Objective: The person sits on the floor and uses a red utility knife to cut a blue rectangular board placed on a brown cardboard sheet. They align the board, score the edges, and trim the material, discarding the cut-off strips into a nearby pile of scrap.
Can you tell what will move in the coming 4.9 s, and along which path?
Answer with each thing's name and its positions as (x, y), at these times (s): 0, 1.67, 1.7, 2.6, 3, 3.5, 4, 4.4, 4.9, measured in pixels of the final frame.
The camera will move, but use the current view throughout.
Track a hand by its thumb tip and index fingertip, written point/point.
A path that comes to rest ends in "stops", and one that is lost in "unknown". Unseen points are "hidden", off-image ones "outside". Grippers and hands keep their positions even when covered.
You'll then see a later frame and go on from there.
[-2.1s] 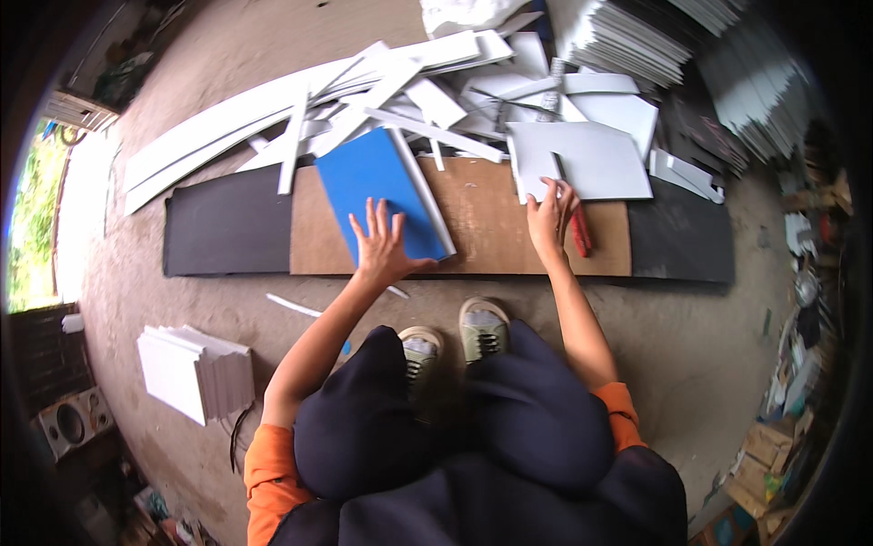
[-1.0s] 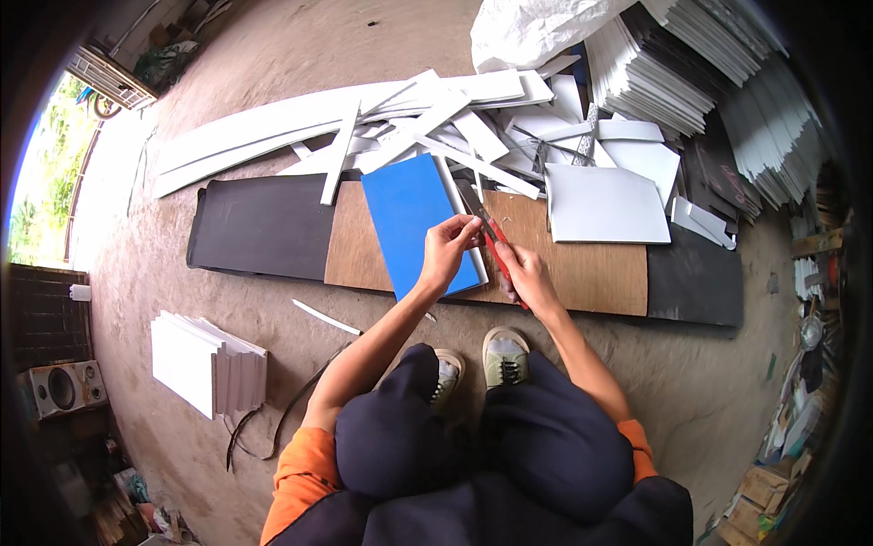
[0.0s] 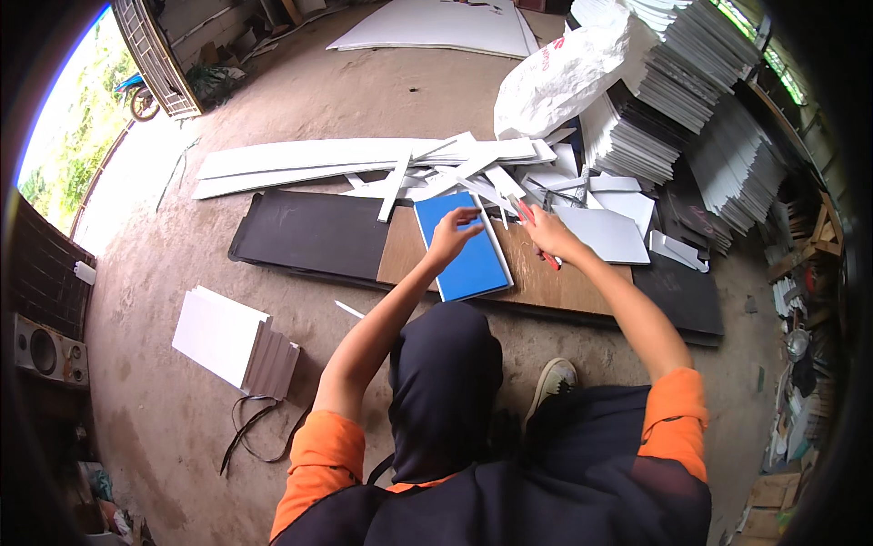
red utility knife: (536, 232) (494, 245) (498, 252) (513, 297) (512, 307) (495, 214) (472, 202) (491, 245) (511, 303)
left hand: (482, 228)/(480, 215) (479, 292)/(465, 237) (479, 292)/(465, 238) (485, 304)/(485, 255) (485, 303)/(485, 254) (488, 304)/(473, 251) (493, 301)/(471, 253) unknown
right hand: (525, 223)/(531, 221) (488, 237)/(490, 239) (491, 244)/(494, 245) (506, 289)/(510, 287) (511, 315)/(515, 312) (493, 223)/(499, 223) (470, 206)/(476, 208) (493, 252)/(495, 252) (510, 311)/(513, 313)

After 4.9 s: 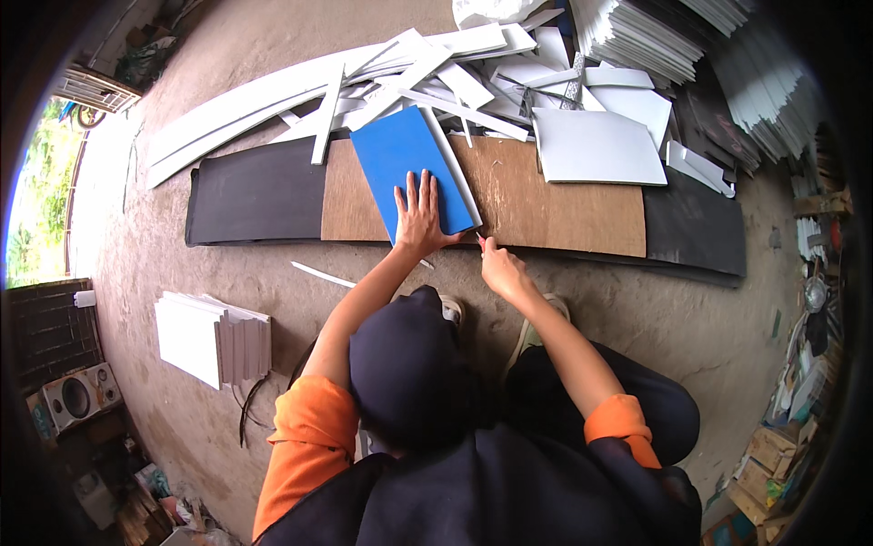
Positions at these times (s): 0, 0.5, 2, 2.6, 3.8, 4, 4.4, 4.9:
blue rectangular board: (412, 172) (409, 167) (412, 171) (403, 165) (333, 174) stops
red utility knife: (484, 246) (447, 128) (529, 187) (537, 185) (540, 186) (524, 177) (527, 179) (552, 156)
white foam board: (452, 164) (452, 164) (452, 164) (435, 138) (463, 169) (443, 186) (443, 195) (425, 192)
left hand: (461, 235)/(432, 179) (464, 242)/(431, 182) (467, 231)/(443, 176) (465, 206)/(453, 180) (444, 87)/(433, 70) (438, 107)/(425, 87) (457, 107)/(445, 84) (464, 88)/(458, 77)
right hand: (487, 250)/(492, 250) (450, 138)/(460, 136) (525, 195)/(533, 192) (463, 183)/(472, 172) (543, 193)/(554, 191) (529, 195)/(542, 186) (522, 189)/(519, 184) (557, 170)/(553, 181)

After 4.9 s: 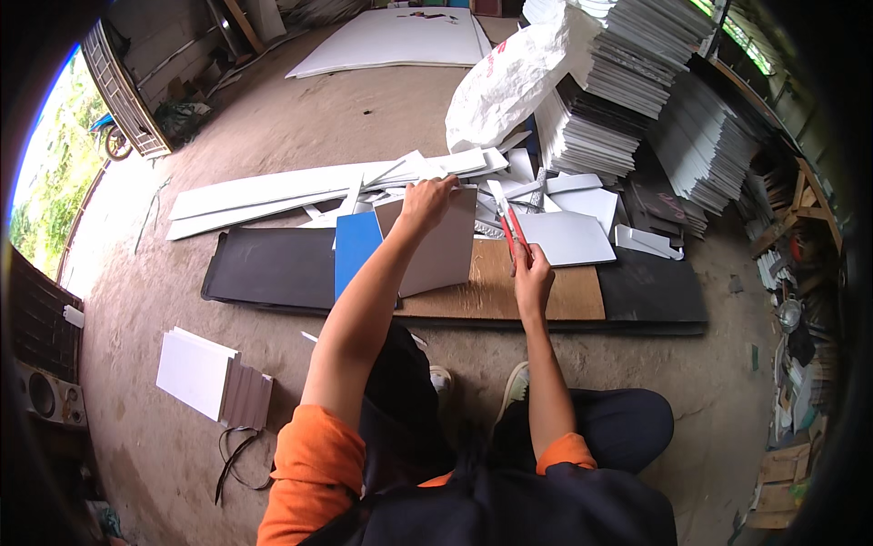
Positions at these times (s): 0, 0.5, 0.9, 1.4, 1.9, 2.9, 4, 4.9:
red utility knife: (514, 232) (492, 221) (482, 226) (478, 223) (479, 226) (482, 234) (471, 240) (477, 279)
left hand: (457, 193)/(453, 186) (461, 196)/(457, 188) (455, 198)/(456, 184) (457, 199)/(457, 185) (463, 202)/(459, 190) (475, 199)/(468, 190) (460, 211)/(454, 202) (469, 211)/(466, 204)
right hand: (519, 245)/(518, 255) (497, 247)/(503, 235) (489, 251)/(497, 239) (487, 253)/(494, 246) (486, 253)/(498, 249) (492, 255)/(498, 248) (477, 264)/(485, 254) (477, 299)/(478, 308)

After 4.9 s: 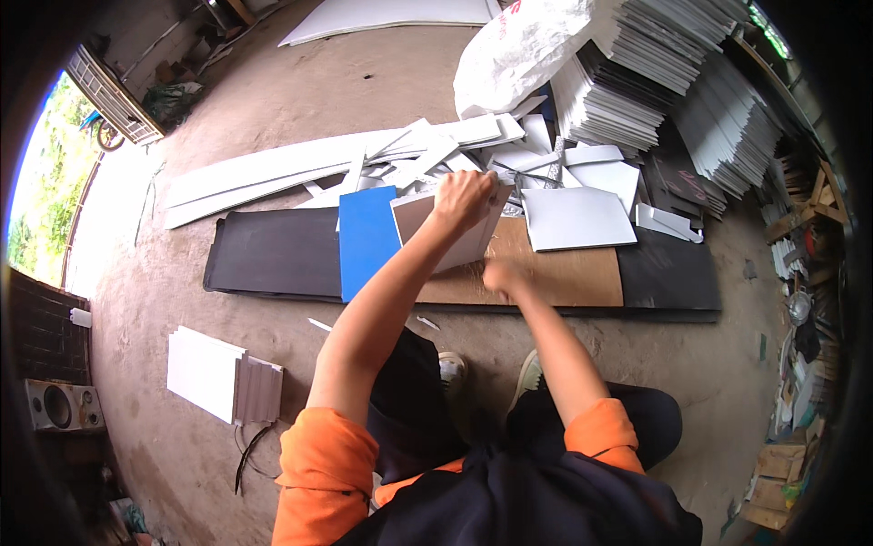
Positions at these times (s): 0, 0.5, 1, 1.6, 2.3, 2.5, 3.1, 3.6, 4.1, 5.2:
red utility knife: (491, 266) (499, 273) (493, 267) (481, 280) (507, 272) (517, 269) (517, 269) (517, 269) (517, 269) (593, 285)
white foam board: (450, 232) (440, 227) (433, 232) (436, 234) (381, 212) (326, 214) (201, 373) stops
left hand: (482, 195)/(479, 187) (472, 179)/(468, 154) (473, 184)/(478, 154) (474, 193)/(483, 158) (329, 180)/(320, 171) (272, 259)/(265, 248) (227, 419)/(218, 415) (240, 389)/(210, 400) (402, 295)/(391, 264) (534, 247)/(516, 239)
right hand: (490, 286)/(491, 294) (499, 282)/(506, 281) (497, 283)/(506, 273) (487, 292)/(491, 286) (501, 262)/(511, 258) (441, 246)/(446, 239) (241, 359)/(231, 342) (260, 347)/(245, 333) (509, 242)/(505, 230) (588, 289)/(586, 289)

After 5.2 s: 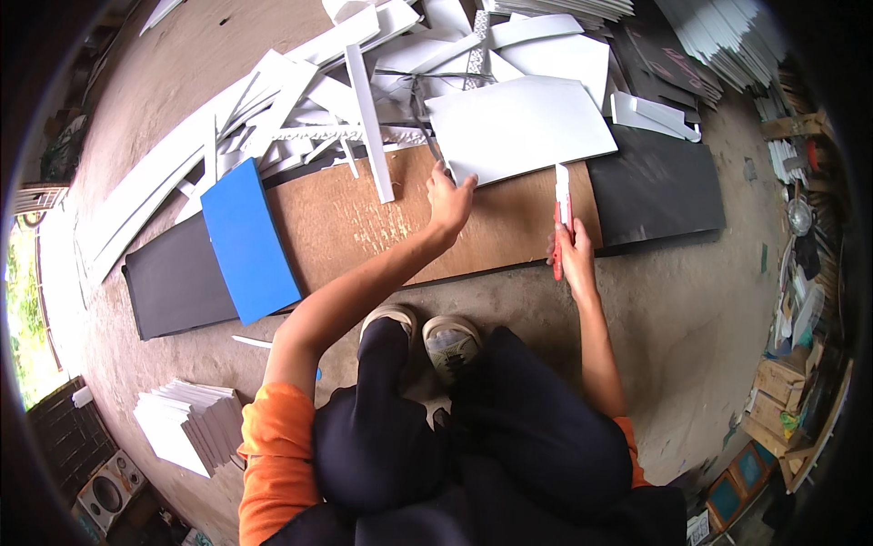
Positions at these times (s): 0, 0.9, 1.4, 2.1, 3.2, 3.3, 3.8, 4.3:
blue rectangular board: (250, 242) (250, 242) (250, 242) (248, 238) (382, 211) (379, 212) (380, 217) (381, 220)
red utility knife: (561, 225) (428, 193) (434, 191) (447, 177) (518, 179) stops
white foam board: (521, 128) (390, 216) (384, 210) stops
left hand: (467, 175)/(441, 165) (327, 277)/(308, 259) (307, 288)/(276, 277) (243, 308)/(241, 309) (314, 233)/(300, 215) (312, 238)/(300, 218) (313, 248)/(301, 226) (313, 252)/(305, 231)
right hand: (555, 227)/(552, 225) (442, 198)/(438, 216) (448, 218)/(447, 183) (462, 197)/(465, 166) (463, 185)/(472, 146) (462, 187)/(471, 146) stops

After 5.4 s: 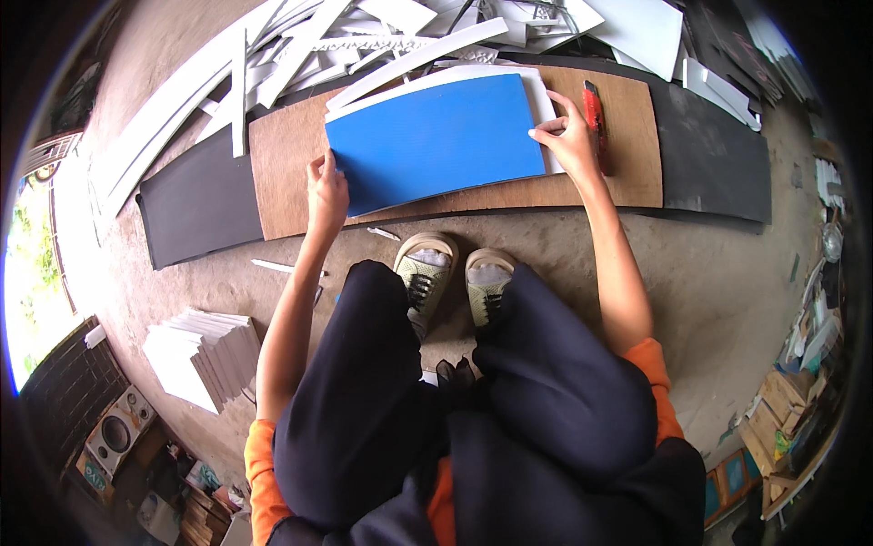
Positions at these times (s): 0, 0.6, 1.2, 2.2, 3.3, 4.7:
blue rectangular board: (436, 141) (429, 142) (382, 168) (390, 142) (384, 146) hidden
red utility knife: (595, 123) (595, 123) (595, 123) (581, 122) (476, 84) (512, 180)
white foam board: (540, 112) (536, 109) (478, 108) (495, 108) stops
left hand: (338, 175)/(328, 149) (475, 193)/(469, 119) (448, 207)/(441, 136) (473, 176)/(469, 125) (480, 174)/(459, 100) unknown
right hand: (531, 132)/(547, 95) (533, 130)/(553, 87) (480, 145)/(495, 97) (573, 128)/(572, 115) (493, 105)/(493, 69) (522, 201)/(520, 164)

